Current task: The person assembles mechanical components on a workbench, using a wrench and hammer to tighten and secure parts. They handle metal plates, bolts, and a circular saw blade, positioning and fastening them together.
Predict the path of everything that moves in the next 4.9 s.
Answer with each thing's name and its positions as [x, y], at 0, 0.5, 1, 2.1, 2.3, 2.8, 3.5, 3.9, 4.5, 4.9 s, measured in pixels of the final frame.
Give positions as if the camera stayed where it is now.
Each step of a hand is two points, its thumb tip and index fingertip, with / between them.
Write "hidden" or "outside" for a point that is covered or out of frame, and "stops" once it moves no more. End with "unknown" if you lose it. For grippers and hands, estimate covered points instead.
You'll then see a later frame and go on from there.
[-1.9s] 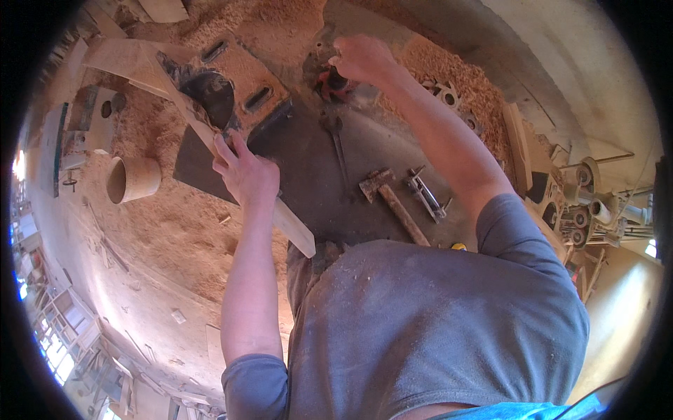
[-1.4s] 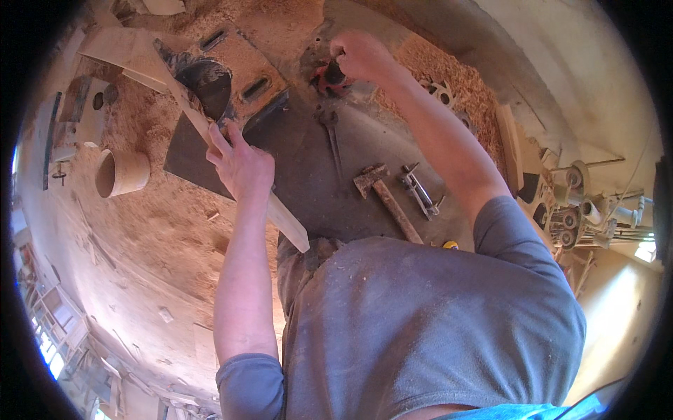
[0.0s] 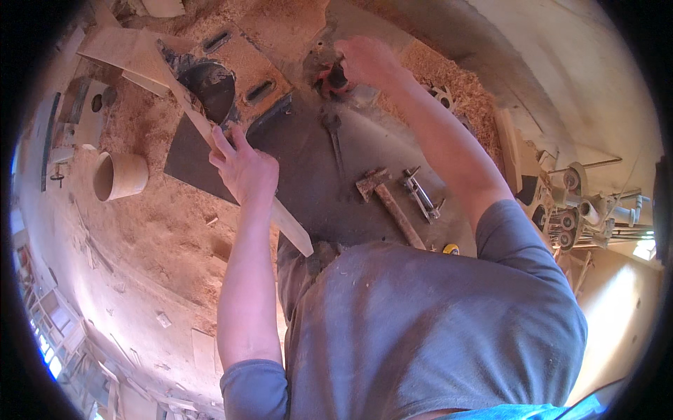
small dark spindle nut: [343, 58] [342, 56] [353, 59] [373, 44] [376, 41] [355, 56] [345, 54] [344, 56] stops
left hand: [253, 155]/[233, 125] [254, 154]/[235, 126] [264, 152]/[242, 125] outside outside outside [251, 118]/[228, 90] stops
right hand: [350, 64]/[347, 57] [345, 62]/[343, 55] [352, 54]/[355, 50] [361, 40]/[361, 34] [366, 38]/[366, 32] [350, 51]/[350, 46] [344, 61]/[343, 57] [347, 64]/[343, 60] stops

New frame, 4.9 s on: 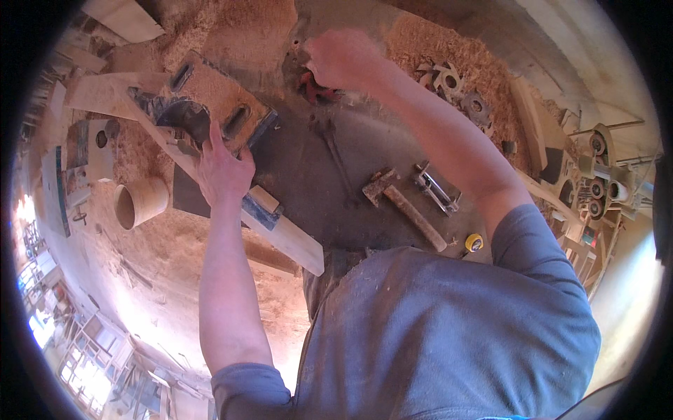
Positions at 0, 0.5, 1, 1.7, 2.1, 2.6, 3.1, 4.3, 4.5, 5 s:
small dark spindle nut: [316, 58] [314, 60] [307, 65] [307, 61] [308, 66] [308, 67] [310, 61] [314, 60] [314, 61] [312, 76]
right hand: [323, 68]/[319, 61] [328, 64]/[320, 61] [322, 62]/[317, 60] [315, 64]/[318, 56] [324, 61]/[320, 56] [325, 62]/[318, 56] [323, 61]/[320, 56] [328, 59]/[318, 52] [325, 58]/[322, 50] [318, 85]/[317, 77]

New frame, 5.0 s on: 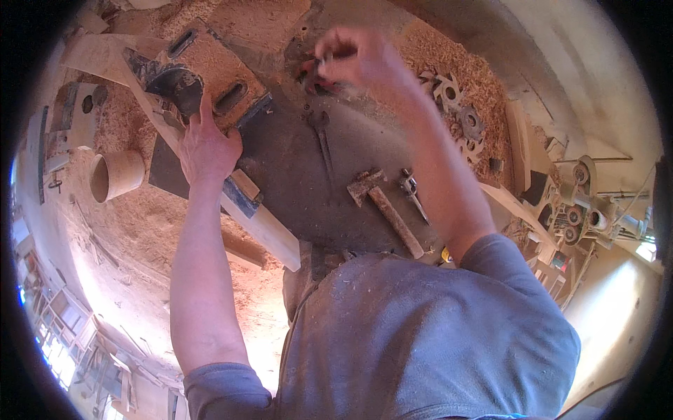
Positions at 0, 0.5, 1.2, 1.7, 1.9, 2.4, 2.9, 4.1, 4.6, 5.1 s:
open-ended steel wrench: [325, 152] [319, 171] [319, 192] stops
small dark spindle nut: [330, 57] [315, 138] [299, 153] stops
dark cylindrical spacer sleeve: [323, 67] [323, 67] [327, 68] [346, 99] [345, 158] stops
red toothed cutter head: [318, 78] [318, 78] [318, 78] [318, 78] [318, 78] [321, 72] [318, 76] [299, 77] [303, 80] [304, 82]
left hand: [226, 130]/[204, 93] [227, 127]/[204, 91] [228, 130]/[207, 92] [226, 130]/[203, 94] [227, 129]/[203, 92] [226, 132]/[201, 99] [316, 37]/[308, 39] [295, 52]/[297, 58] [300, 51]/[302, 60] [295, 56]/[300, 58]
right hand: [323, 73]/[323, 64] [308, 147]/[309, 136] [327, 44]/[318, 53] [351, 82]/[334, 88] [331, 146]/[327, 142] [346, 82]/[340, 80] [336, 89]/[336, 92] [325, 76]/[325, 68] [325, 77]/[324, 66] [328, 70]/[329, 76]

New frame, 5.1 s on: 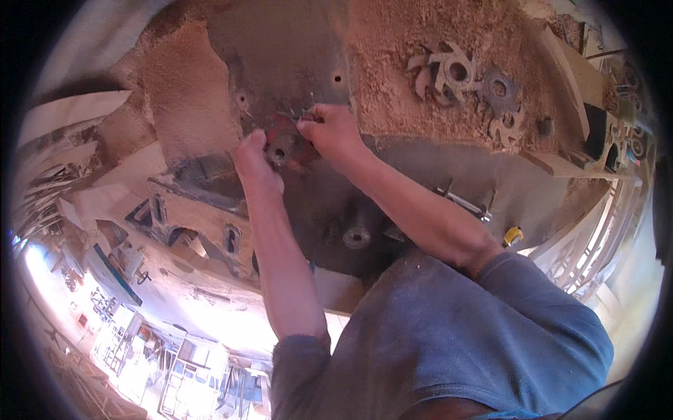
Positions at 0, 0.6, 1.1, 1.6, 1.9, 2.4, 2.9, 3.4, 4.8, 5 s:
red toothed cutter head: [287, 144] [284, 142] [267, 171] [459, 91] [494, 110] [516, 178] [477, 139] [477, 145] stops
blue-gray toothed cutter head: [498, 89] [498, 89] [498, 89] [498, 89] [498, 89] [498, 89] [498, 89] [490, 81] [483, 121] [473, 143]
left hand: [258, 129]/[265, 124] [254, 137]/[260, 128] [224, 172]/[237, 157] [206, 241]/[194, 232] outside outside [280, 297]/[259, 271] [203, 204]/[186, 204] stops
right hand: [299, 125]/[305, 126] [299, 124]/[302, 127] [272, 153]/[275, 143] [460, 76]/[454, 74] [504, 97]/[499, 91] [510, 151]/[507, 144] [482, 117]/[478, 111] [505, 85]/[505, 83] [480, 110]/[475, 102] [472, 122]/[469, 115]

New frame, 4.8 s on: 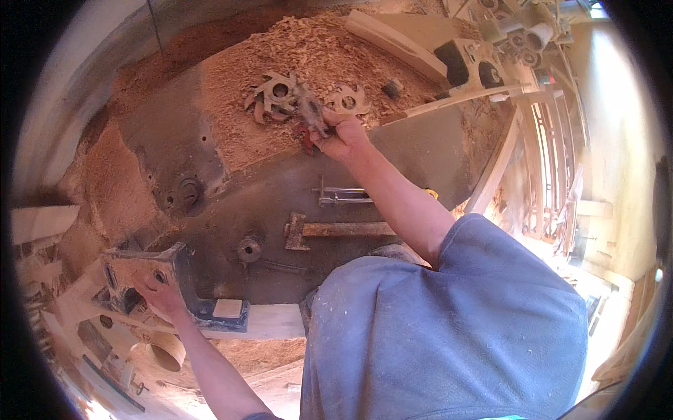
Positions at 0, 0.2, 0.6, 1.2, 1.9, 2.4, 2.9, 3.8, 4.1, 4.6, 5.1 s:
blue-gray toothed cutter head: [310, 111] [309, 132] [345, 85] [345, 68] stops
pale long-toothed cutter head: [278, 91] [278, 91] [278, 91] [276, 92] [268, 89] [262, 95] stops
dusty cutter head with one red face: [347, 103] [347, 103] [347, 103] [347, 103] [347, 103] [347, 104] [343, 104] [274, 112] stops
dusty gray-brown cutter head: hidden hidden hidden hidden hidden hidden hidden [338, 103] [337, 104] [318, 105] [306, 108]
right hand: [325, 109]/[319, 106] [322, 122]/[318, 119] [353, 83]/[353, 80] [276, 113]/[283, 69] [278, 99]/[279, 72] [353, 102]/[364, 92] [350, 90]/[357, 86] [300, 110]/[304, 109] [354, 99]/[357, 97] [324, 105]/[334, 97] [316, 98]/[318, 95]

